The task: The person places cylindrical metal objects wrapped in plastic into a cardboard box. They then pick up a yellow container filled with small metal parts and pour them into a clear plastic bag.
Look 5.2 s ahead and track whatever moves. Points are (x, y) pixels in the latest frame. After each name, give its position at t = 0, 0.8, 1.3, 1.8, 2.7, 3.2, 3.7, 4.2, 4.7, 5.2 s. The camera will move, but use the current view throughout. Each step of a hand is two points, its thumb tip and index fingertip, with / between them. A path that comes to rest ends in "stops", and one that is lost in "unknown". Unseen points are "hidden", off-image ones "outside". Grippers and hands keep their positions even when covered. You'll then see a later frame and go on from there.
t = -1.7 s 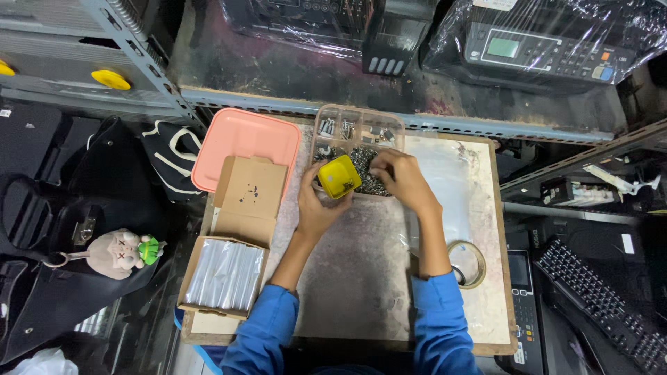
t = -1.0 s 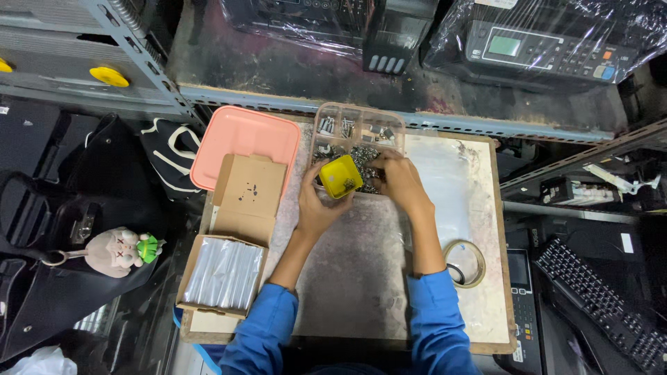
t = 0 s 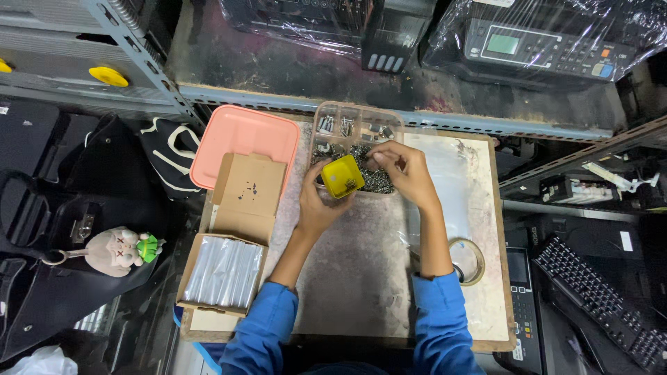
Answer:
right hand: (372, 156)/(364, 152) (377, 153)/(375, 150) (351, 170)/(345, 165) (374, 171)/(369, 163) (371, 168)/(364, 164) (367, 168)/(359, 161) (366, 177)/(361, 173) (364, 180)/(367, 172) (370, 157)/(365, 148) (360, 162)/(356, 152)

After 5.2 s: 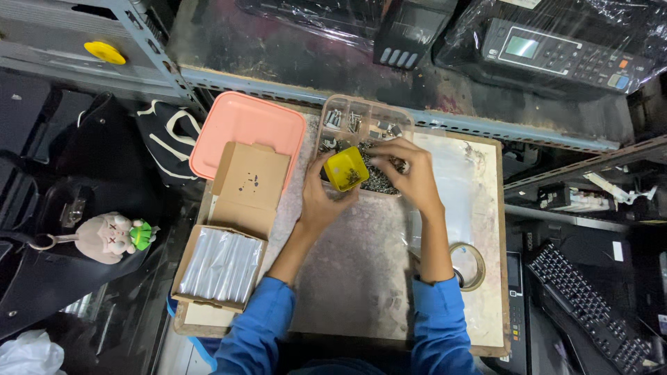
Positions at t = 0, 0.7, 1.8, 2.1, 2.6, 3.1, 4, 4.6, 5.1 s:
right hand: (369, 162)/(366, 151) (391, 172)/(389, 167) (372, 174)/(370, 167) (395, 172)/(388, 169) (383, 179)/(382, 177) (386, 172)/(382, 167) (384, 171)/(376, 165) (375, 172)/(376, 170) (364, 168)/(361, 163)

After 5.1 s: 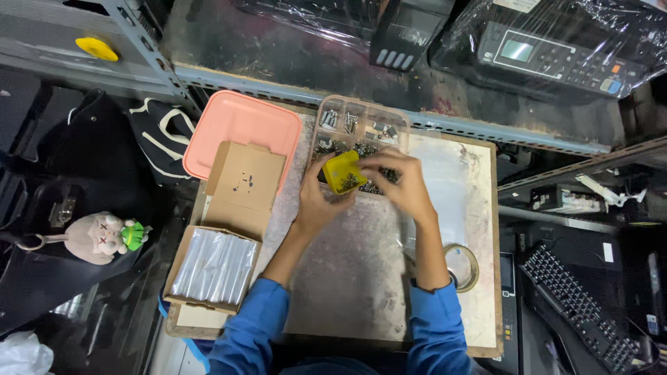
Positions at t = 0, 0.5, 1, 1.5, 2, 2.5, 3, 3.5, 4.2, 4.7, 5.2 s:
right hand: (359, 170)/(356, 164) (379, 186)/(372, 173) (379, 179)/(378, 177) (387, 180)/(380, 174) (380, 173)/(379, 172) (365, 163)/(361, 156) (376, 182)/(373, 179) (378, 165)/(378, 160) (364, 160)/(364, 156) (376, 184)/(372, 174) (370, 169)/(369, 166)

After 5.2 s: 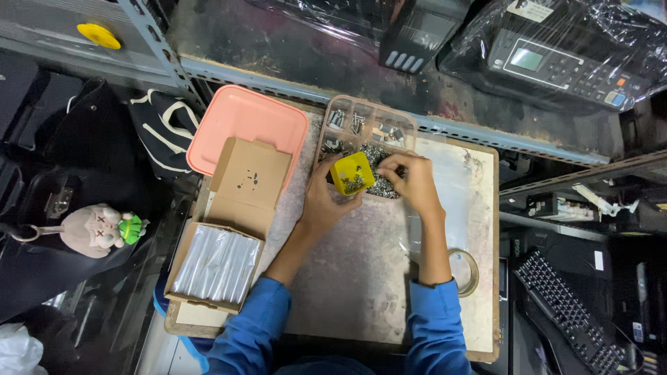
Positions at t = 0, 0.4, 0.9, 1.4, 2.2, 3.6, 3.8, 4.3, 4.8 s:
right hand: (377, 172)/(376, 168) (373, 165)/(370, 161) (377, 184)/(374, 181) (375, 184)/(374, 181) (384, 174)/(382, 172) (393, 180)/(392, 176) (393, 167)/(397, 161) (387, 175)/(384, 170) (386, 182)/(382, 181)

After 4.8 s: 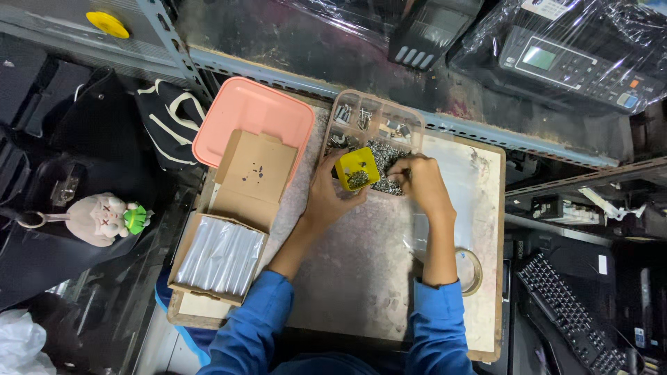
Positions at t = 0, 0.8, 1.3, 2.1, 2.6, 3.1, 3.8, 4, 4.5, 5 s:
small yellow container: (357, 169) (356, 168) (358, 169) (357, 169) (357, 169) (357, 169) (335, 155) (339, 157) (341, 157) (346, 161)
left hand: (365, 185)/(342, 154) (365, 184)/(342, 154) (365, 184)/(343, 153) (367, 183)/(342, 152) (367, 184)/(342, 152) (366, 183)/(343, 153) (347, 169)/(314, 149) (352, 170)/(319, 147) (354, 170)/(320, 147) (359, 174)/(330, 149)
right hand: (392, 179)/(388, 177) (408, 154)/(410, 149) (390, 158)/(392, 153) (389, 171)/(388, 169) (384, 177)/(380, 167) (390, 167)/(389, 164) (379, 184)/(371, 169) (379, 181)/(375, 174) (387, 180)/(381, 167) (383, 174)/(376, 171)

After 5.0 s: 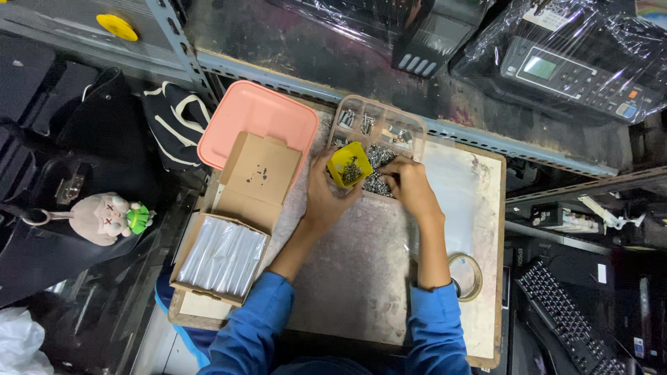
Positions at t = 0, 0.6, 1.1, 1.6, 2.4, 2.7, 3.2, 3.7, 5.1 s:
small yellow container: (349, 165) (354, 167) (350, 161) (353, 164) (355, 166) (361, 170) (349, 158) (372, 188) (370, 280)
clear plastic bag: hidden hidden hidden hidden hidden hidden hidden (435, 218) (394, 236)
left hand: (361, 177)/(333, 152) (365, 181)/(339, 154) (362, 181)/(325, 152) (362, 184)/(326, 153) (363, 183)/(333, 151) (373, 188)/(343, 152) (359, 175)/(330, 149) (375, 207)/(354, 168) (386, 255)/(379, 201)
right hand: (385, 179)/(378, 175) (394, 165)/(394, 167) (391, 179)/(385, 170) (382, 183)/(379, 178) (394, 163)/(400, 155) (379, 166)/(386, 155) (379, 173)/(373, 168) (433, 229)/(431, 218) (391, 219)/(396, 206)

